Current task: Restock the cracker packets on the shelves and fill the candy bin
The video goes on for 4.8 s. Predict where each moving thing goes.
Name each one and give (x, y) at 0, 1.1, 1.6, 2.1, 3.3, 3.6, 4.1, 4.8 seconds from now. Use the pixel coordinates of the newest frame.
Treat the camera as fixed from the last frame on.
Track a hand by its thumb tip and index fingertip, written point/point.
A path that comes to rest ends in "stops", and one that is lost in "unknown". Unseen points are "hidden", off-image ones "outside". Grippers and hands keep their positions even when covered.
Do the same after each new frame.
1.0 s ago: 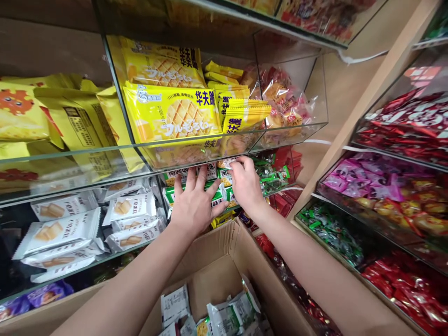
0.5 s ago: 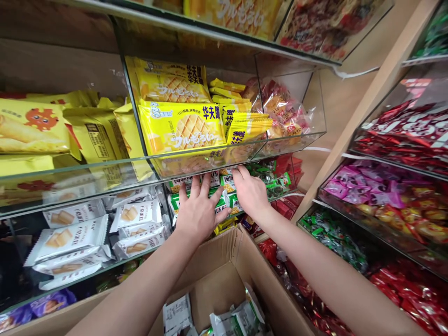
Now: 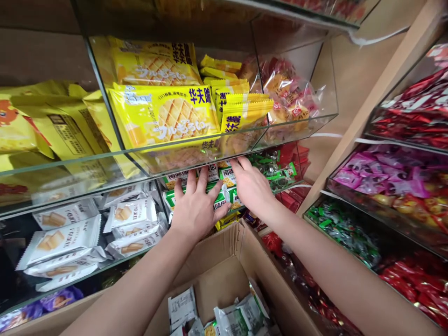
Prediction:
green and white cracker packet: (229, 174) (226, 165) stops
green and white cracker packet: hidden hidden hidden hidden (196, 265) (212, 179) (208, 177) (206, 179)
left hand: (230, 203)/(221, 180) (196, 292)/(219, 270) unknown
right hand: (239, 175)/(230, 159) (232, 194)/(219, 185) (217, 299)/(216, 310) (222, 321)/(215, 332) (208, 272)/(205, 245) (220, 182)/(224, 171) (210, 178)/(215, 174) (213, 177)/(216, 171)

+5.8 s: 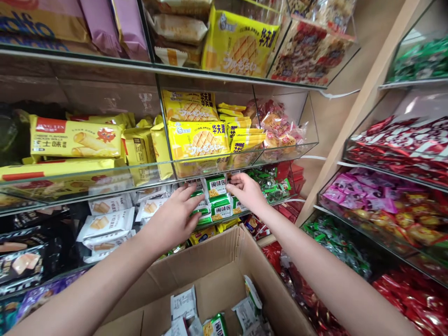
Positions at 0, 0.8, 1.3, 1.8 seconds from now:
green and white cracker packet: (214, 326) hidden hidden (218, 248)
right hand: (229, 184)/(231, 180) outside/(208, 330) outside (227, 262)/(219, 242)

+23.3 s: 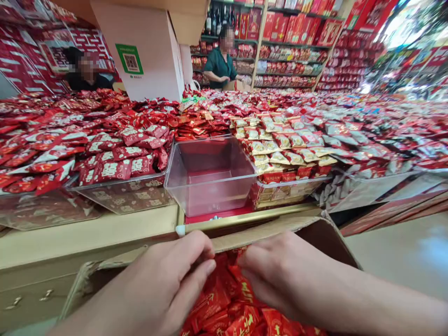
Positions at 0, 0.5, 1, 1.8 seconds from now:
red candy packet with gold print: hidden hidden (193, 294) (197, 162)
right hand: (249, 273)/(255, 284) (191, 316)/(191, 295) (204, 328)/(199, 285) (200, 162)/(204, 166)

